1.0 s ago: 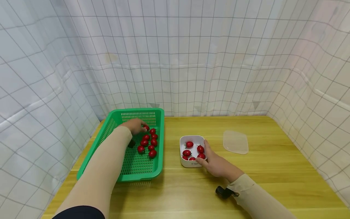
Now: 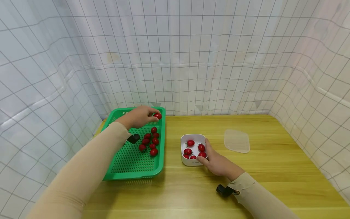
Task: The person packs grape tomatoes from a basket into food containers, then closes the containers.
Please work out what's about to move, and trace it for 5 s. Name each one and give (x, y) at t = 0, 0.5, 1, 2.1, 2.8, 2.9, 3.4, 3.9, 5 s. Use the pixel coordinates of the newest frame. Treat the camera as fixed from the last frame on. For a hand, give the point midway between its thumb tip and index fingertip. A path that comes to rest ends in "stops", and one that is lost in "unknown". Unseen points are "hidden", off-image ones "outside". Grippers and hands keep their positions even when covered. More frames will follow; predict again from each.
red grape tomato: (157, 116) (174, 124) (184, 130) (190, 136) (193, 151) stops
left hand: (154, 118) (170, 126) (180, 134) (186, 138) (187, 138) (187, 137) (162, 119) (149, 127) (146, 129)

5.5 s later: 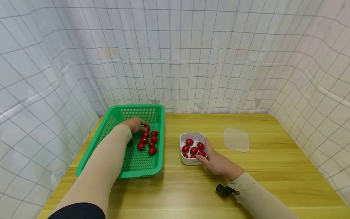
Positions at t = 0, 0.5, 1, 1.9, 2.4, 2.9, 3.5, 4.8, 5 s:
red grape tomato: (147, 128) (148, 128) (148, 129) (147, 129) (147, 129) (147, 129) (147, 127) (170, 118) (176, 122)
left hand: (143, 129) (143, 129) (143, 130) (143, 130) (143, 130) (143, 130) (143, 128) (166, 120) (173, 125)

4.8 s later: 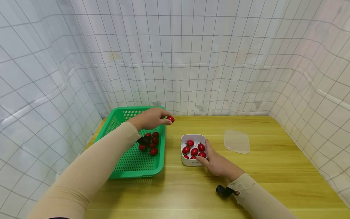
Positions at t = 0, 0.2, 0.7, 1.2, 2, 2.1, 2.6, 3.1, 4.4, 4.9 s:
red grape tomato: (171, 119) (176, 123) (185, 131) (188, 134) (189, 135) (189, 135) (190, 136) (190, 154) stops
left hand: (167, 122) (174, 126) (182, 135) (185, 138) (186, 138) (186, 138) (187, 138) (186, 134) (145, 135) (144, 135)

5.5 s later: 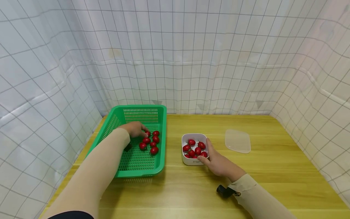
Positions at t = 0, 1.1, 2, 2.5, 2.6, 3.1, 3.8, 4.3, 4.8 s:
red grape tomato: (148, 134) (148, 134) (148, 133) (146, 128) (145, 127) (146, 118) (161, 121) (174, 125) (182, 130)
left hand: (143, 135) (143, 135) (143, 135) (142, 130) (142, 128) (142, 119) (157, 121) (170, 126) (179, 132)

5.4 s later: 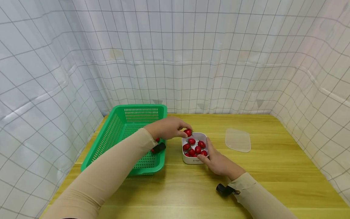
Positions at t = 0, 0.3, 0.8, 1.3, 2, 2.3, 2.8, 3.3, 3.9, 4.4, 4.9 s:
red grape tomato: (188, 133) (189, 133) (189, 134) (190, 134) (191, 134) (191, 134) (192, 144) stops
left hand: (185, 135) (186, 135) (186, 136) (187, 136) (188, 136) (188, 136) (188, 134) (167, 118) (144, 130) (144, 136) (144, 137)

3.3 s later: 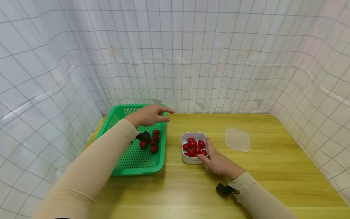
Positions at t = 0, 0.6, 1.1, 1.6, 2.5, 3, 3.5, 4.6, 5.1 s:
red grape tomato: hidden (147, 139) (147, 139) (147, 137) (148, 137) (148, 137) (147, 127) (174, 122) (185, 128)
left hand: (167, 117) (144, 129) (144, 136) (144, 137) unknown

